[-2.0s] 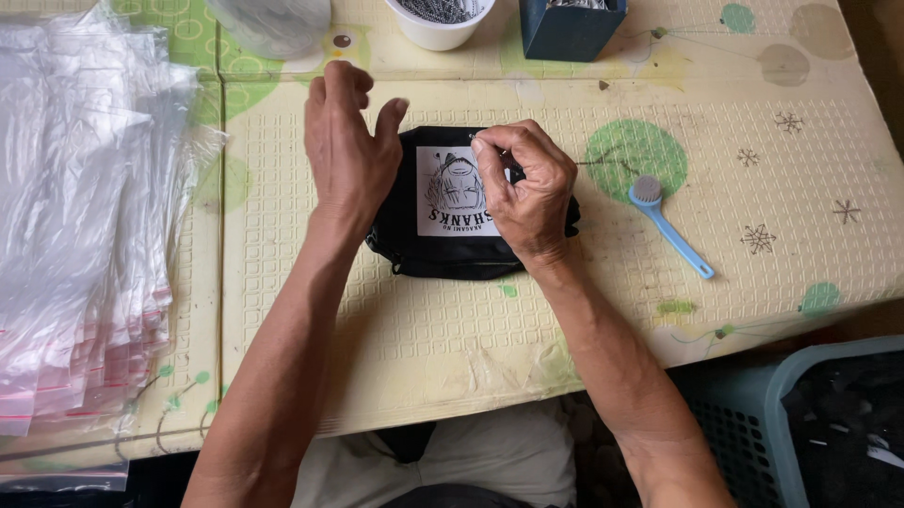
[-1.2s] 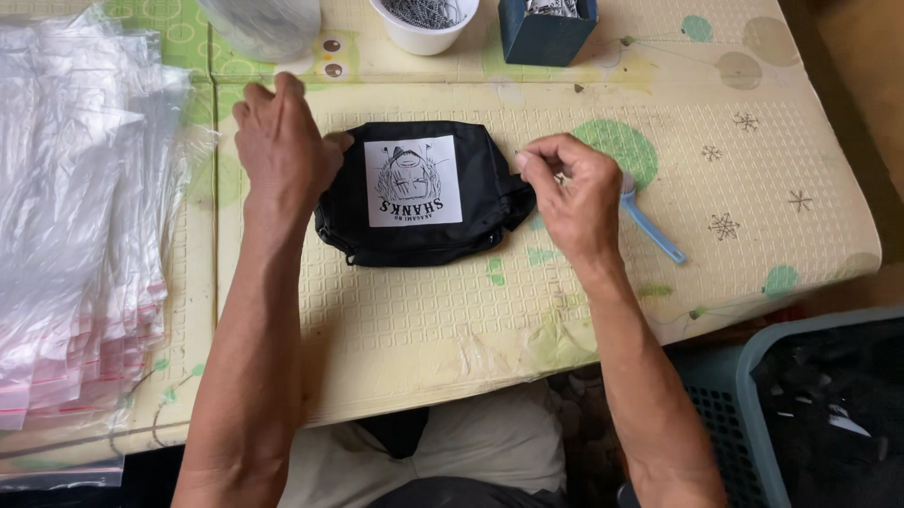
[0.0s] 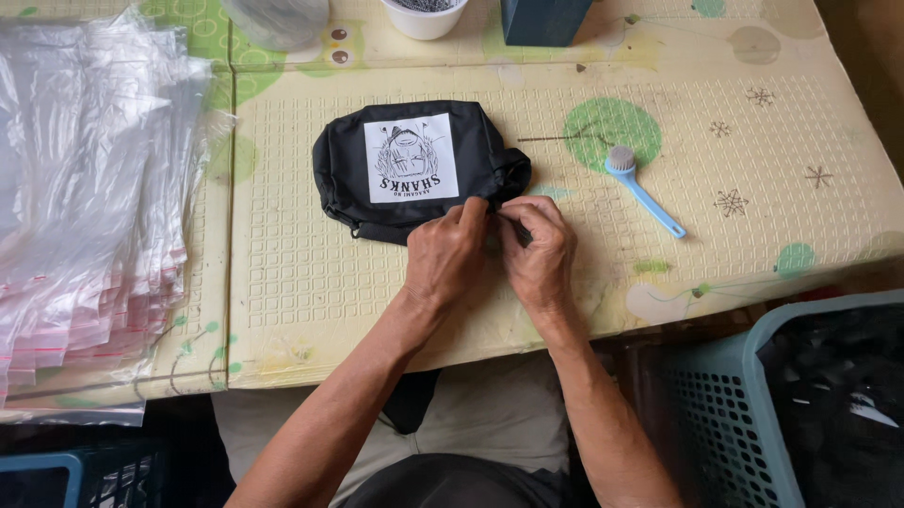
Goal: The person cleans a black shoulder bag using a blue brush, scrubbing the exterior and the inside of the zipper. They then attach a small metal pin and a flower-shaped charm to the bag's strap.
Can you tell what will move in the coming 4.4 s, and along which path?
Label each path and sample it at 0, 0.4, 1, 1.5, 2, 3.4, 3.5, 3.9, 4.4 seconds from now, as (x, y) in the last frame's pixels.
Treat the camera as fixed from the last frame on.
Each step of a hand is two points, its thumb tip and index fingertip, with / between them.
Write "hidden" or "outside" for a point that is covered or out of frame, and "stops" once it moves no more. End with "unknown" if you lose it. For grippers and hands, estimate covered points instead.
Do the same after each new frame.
black shoulder bag with white patch: (417, 168) (432, 172) (431, 171) (427, 170) (426, 168) (426, 175) (426, 176) (428, 182) (433, 182)
left hand: (480, 221)/(477, 221) (483, 219)/(474, 213) (469, 207)/(463, 201) (468, 205)/(475, 198) (467, 206)/(482, 197) (466, 205)/(473, 191) (468, 204)/(475, 192) (479, 204)/(475, 188) (471, 198)/(470, 191)
right hand: (500, 213)/(496, 217) (502, 213)/(501, 217) (490, 206)/(491, 210) (490, 207)/(488, 212) (486, 208)/(485, 209) (484, 203)/(484, 194) (483, 202)/(482, 195) (485, 204)/(482, 204) (483, 205)/(477, 201)

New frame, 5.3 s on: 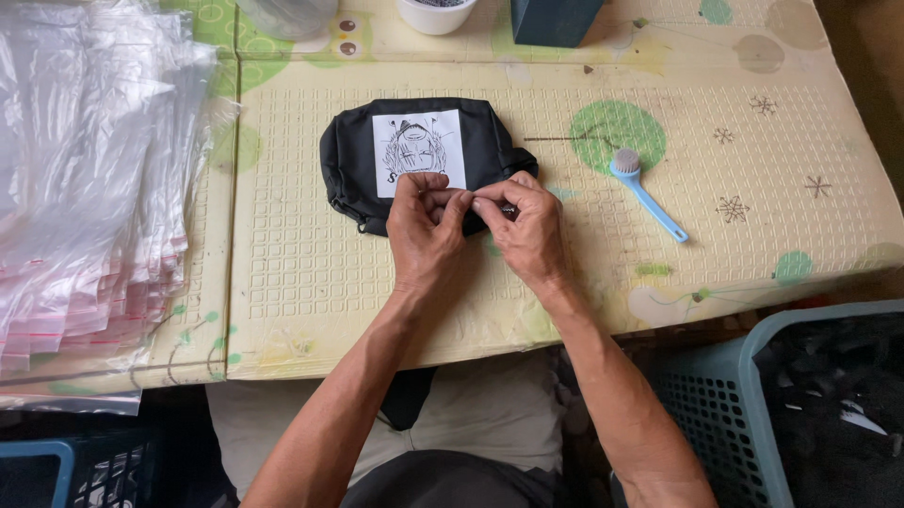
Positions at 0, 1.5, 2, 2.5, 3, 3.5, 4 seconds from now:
left hand: (464, 192)/(445, 181) (468, 192)/(459, 186) (467, 192)/(464, 186) (469, 194)/(459, 181) (469, 193)/(459, 185) outside outside

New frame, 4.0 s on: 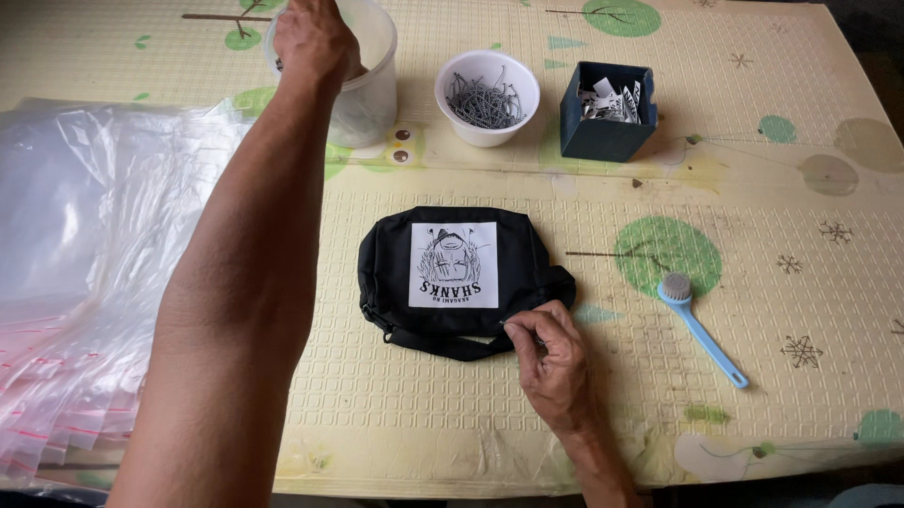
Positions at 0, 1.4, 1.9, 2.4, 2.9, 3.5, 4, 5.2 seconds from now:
black shoulder bag with white patch: (460, 278) (465, 292) (454, 293) (451, 287) stops
flower-shaped charm: hidden (451, 259) (447, 296) (475, 293) (475, 314) (479, 318) (482, 320) (494, 350)
left hand: (341, 59)/(322, 11) (414, 301)/(438, 248) (432, 286)/(441, 235) (476, 306)/(488, 280) (490, 319)/(495, 312) stops

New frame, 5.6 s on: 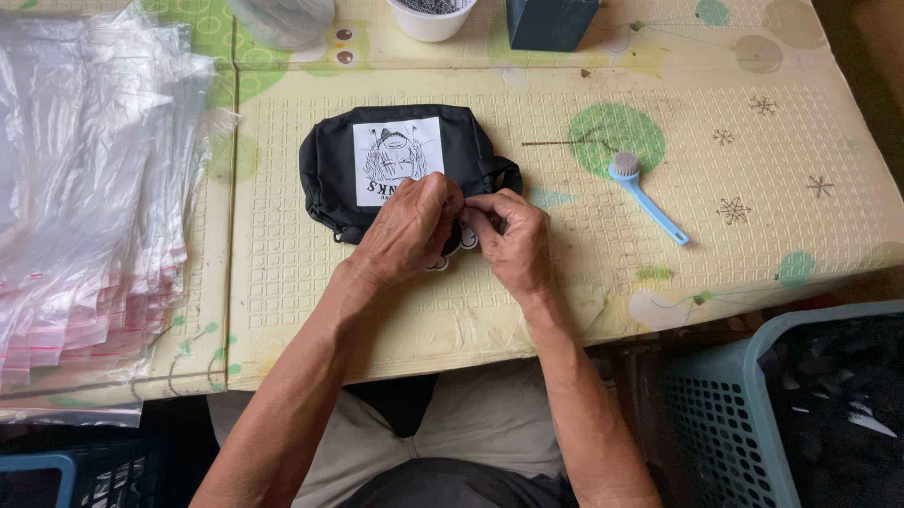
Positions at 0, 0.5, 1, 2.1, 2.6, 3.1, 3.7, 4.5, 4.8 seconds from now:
flower-shaped charm: (451, 240) (444, 224) (442, 211) (443, 192) (449, 187) stops
left hand: (454, 210)/(452, 205) (471, 253)/(452, 197) (466, 236)/(463, 205) (459, 212)/(461, 205) (461, 212)/(455, 203) (461, 206)/(456, 201) stops
right hand: (465, 209)/(463, 204) (472, 204)/(471, 208) (474, 202)/(471, 207) (472, 204)/(468, 207) (472, 202)/(471, 201) (473, 203)/(473, 199) (492, 199)/(476, 192) (464, 214)/(462, 207) (464, 210)/(464, 207)

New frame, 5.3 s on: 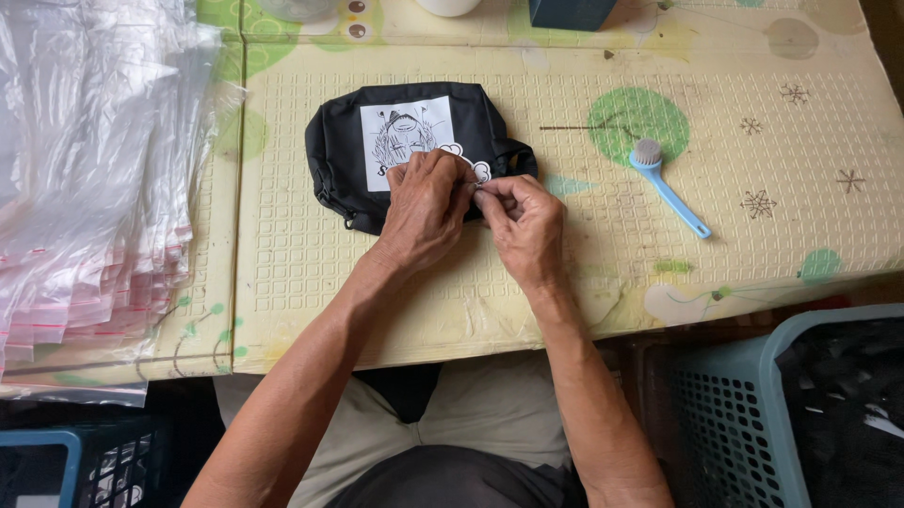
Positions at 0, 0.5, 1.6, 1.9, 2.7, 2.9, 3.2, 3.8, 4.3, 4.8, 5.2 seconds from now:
flower-shaped charm: (462, 168) (463, 170) (465, 169) (465, 170) (461, 188) (465, 195) (461, 195) stops
left hand: (471, 189)/(466, 190) (466, 188)/(464, 187) (471, 186)/(467, 190) (471, 186)/(465, 191) (478, 190)/(467, 165) (471, 193)/(466, 171) (464, 189)/(461, 170) (464, 186)/(462, 166) (465, 186)/(462, 166) (465, 194)/(471, 172) (467, 199)/(470, 171)
right hand: (480, 192)/(481, 189) (488, 187)/(488, 186) (482, 184)/(482, 190) (490, 182)/(488, 186) (493, 183)/(495, 182) (492, 184)/(493, 185) (486, 188)/(494, 195) (482, 197)/(488, 204) stops

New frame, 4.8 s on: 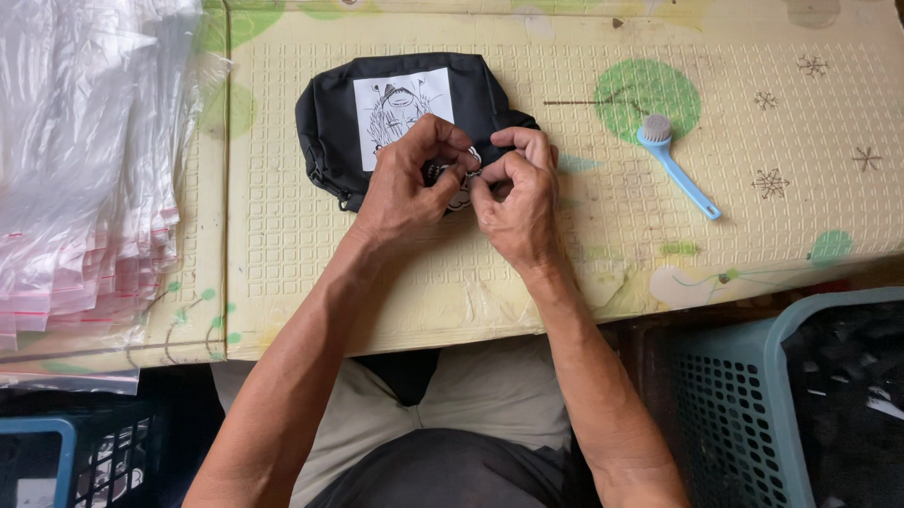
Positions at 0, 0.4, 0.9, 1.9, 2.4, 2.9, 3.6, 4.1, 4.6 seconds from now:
left hand: (465, 173)/(472, 149) (468, 178)/(471, 148) (469, 172)/(471, 150) (465, 169)/(466, 150) (461, 172)/(461, 138) stops
right hand: (482, 177)/(488, 186) (485, 179)/(488, 187) (482, 177)/(486, 183) (483, 176)/(483, 176) (485, 176)/(485, 176) (490, 176)/(487, 172) (478, 169)/(479, 167) (483, 173)/(481, 169) (481, 170)/(480, 160)

